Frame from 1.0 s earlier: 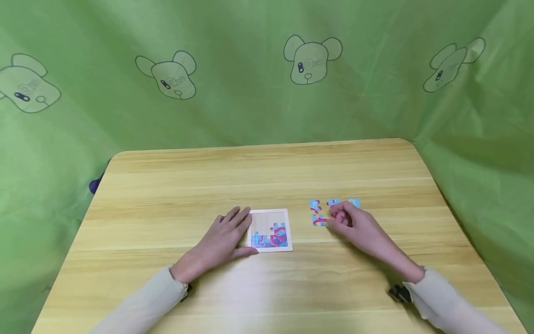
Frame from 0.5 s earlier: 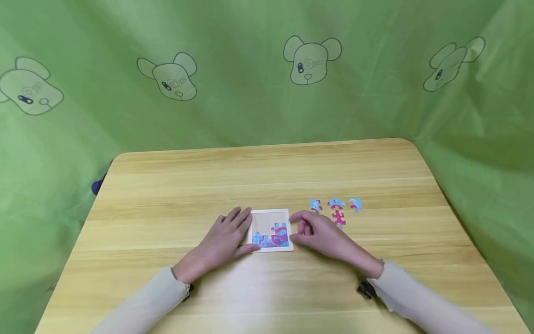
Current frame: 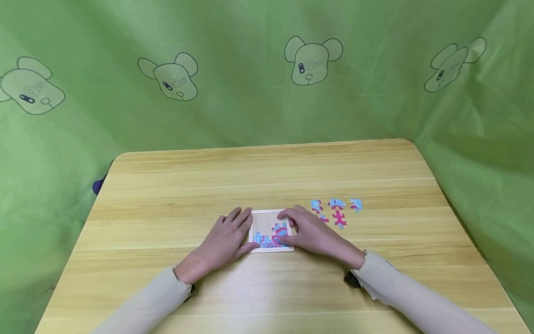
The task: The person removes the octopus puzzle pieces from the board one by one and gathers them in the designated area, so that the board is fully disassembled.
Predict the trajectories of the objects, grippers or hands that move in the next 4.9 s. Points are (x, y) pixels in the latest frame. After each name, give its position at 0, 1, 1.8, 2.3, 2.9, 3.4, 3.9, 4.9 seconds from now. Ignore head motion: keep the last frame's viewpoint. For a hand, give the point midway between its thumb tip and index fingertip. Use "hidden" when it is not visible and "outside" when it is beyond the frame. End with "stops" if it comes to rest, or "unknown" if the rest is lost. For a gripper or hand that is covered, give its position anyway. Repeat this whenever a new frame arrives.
blue puzzle piece with pink arc: (280, 228) (282, 228) (320, 222) (345, 223) (358, 219) stops
right hand: (291, 228) (294, 228) (333, 219) (364, 217) (374, 215) (371, 218) (370, 218) (321, 219)

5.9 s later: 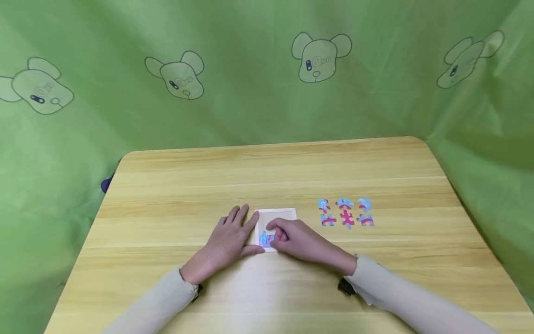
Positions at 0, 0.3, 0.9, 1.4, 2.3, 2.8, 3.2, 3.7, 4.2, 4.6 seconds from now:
mostly blue corner puzzle piece: (264, 239) (265, 239) (265, 239) (264, 239) (283, 234) (316, 235) (331, 238) (330, 237) stops
right hand: (283, 236) (280, 237) (280, 238) (280, 237) (298, 232) (329, 231) (345, 233) stops

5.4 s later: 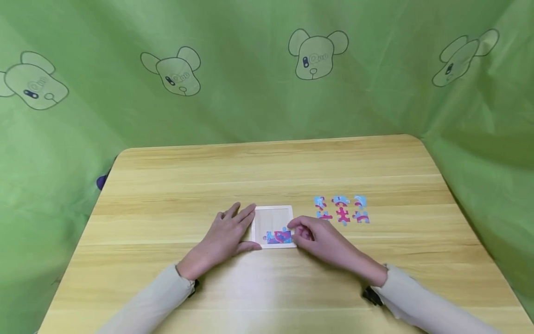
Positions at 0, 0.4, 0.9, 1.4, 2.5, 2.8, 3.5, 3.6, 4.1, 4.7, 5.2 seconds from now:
purple and blue edge puzzle piece: (273, 238) (273, 237) (273, 237) (273, 236) (287, 231) (296, 232) (336, 230) (340, 231) (346, 231) stops
right hand: (303, 232) (294, 233) (292, 235) (293, 235) (306, 229) (315, 229) (356, 227) (359, 229) (365, 229) (360, 221) (334, 226)

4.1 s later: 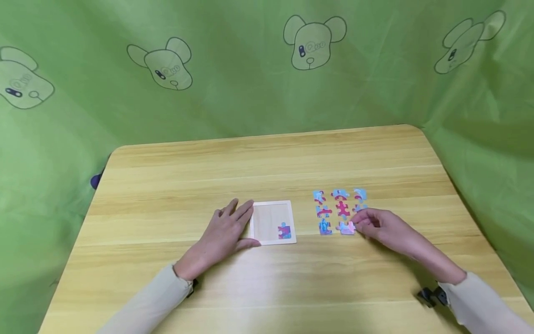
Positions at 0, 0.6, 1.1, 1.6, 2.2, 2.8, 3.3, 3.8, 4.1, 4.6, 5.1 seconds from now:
pink and purple corner puzzle piece: (285, 232) (285, 232) (285, 232) (285, 232) (284, 232) (284, 233) (298, 229) (328, 229) (353, 226) (366, 227) (365, 226)
right hand: (365, 224) (360, 215) (334, 222) (309, 225) (296, 229) (298, 227) (312, 226) (344, 224) (366, 220) (378, 222) (380, 221)

